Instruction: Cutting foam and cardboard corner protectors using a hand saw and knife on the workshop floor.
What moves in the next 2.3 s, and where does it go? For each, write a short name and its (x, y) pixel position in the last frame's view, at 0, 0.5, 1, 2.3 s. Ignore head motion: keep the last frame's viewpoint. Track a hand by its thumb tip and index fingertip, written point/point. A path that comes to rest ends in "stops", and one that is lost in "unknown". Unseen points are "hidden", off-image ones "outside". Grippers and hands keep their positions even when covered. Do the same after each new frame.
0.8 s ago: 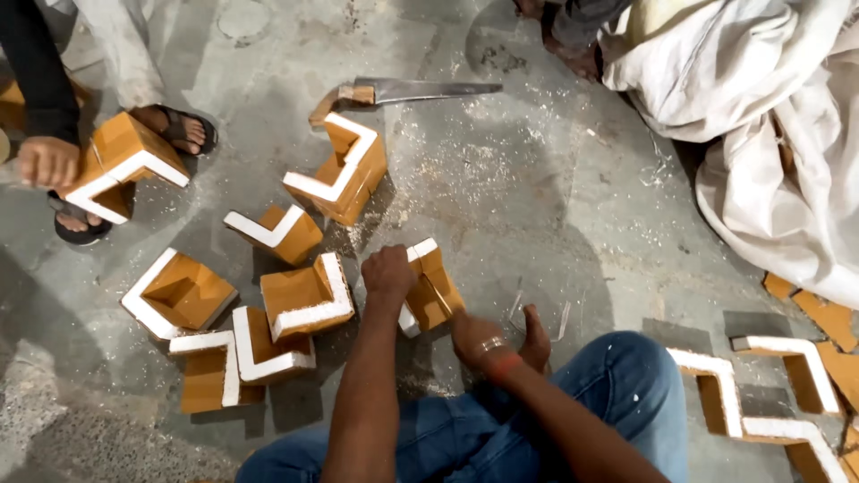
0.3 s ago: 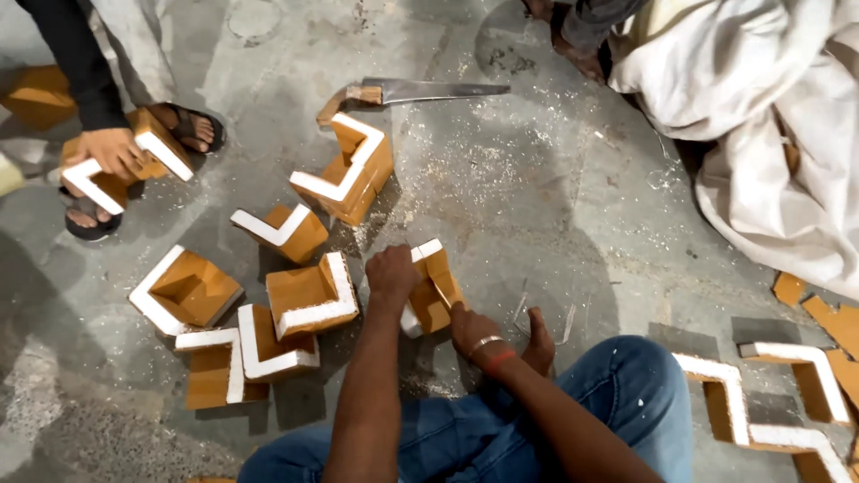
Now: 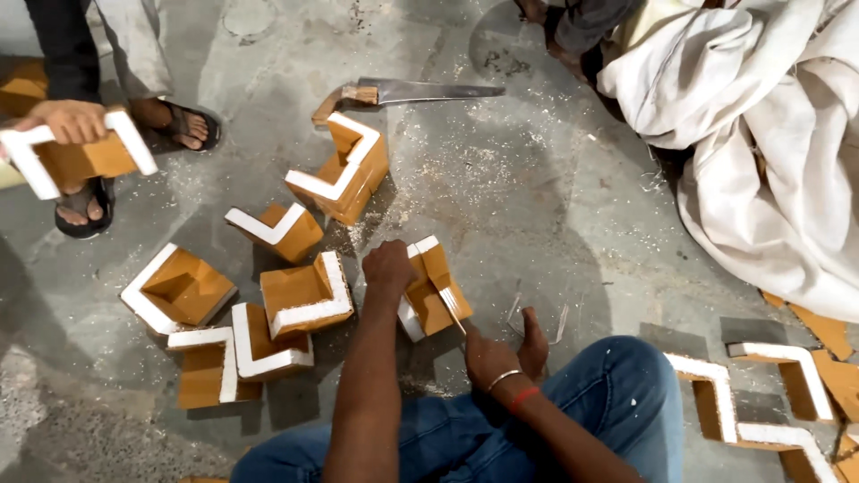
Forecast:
foam and cardboard corner protector: (431, 288) (427, 288) (425, 285) (403, 254)
thin-bladed knife: (452, 314) (459, 328) (451, 312) (451, 291)
right hand: (470, 346)/(474, 335) (479, 373)/(484, 358) (474, 354)/(479, 347) (486, 336)/(493, 333)

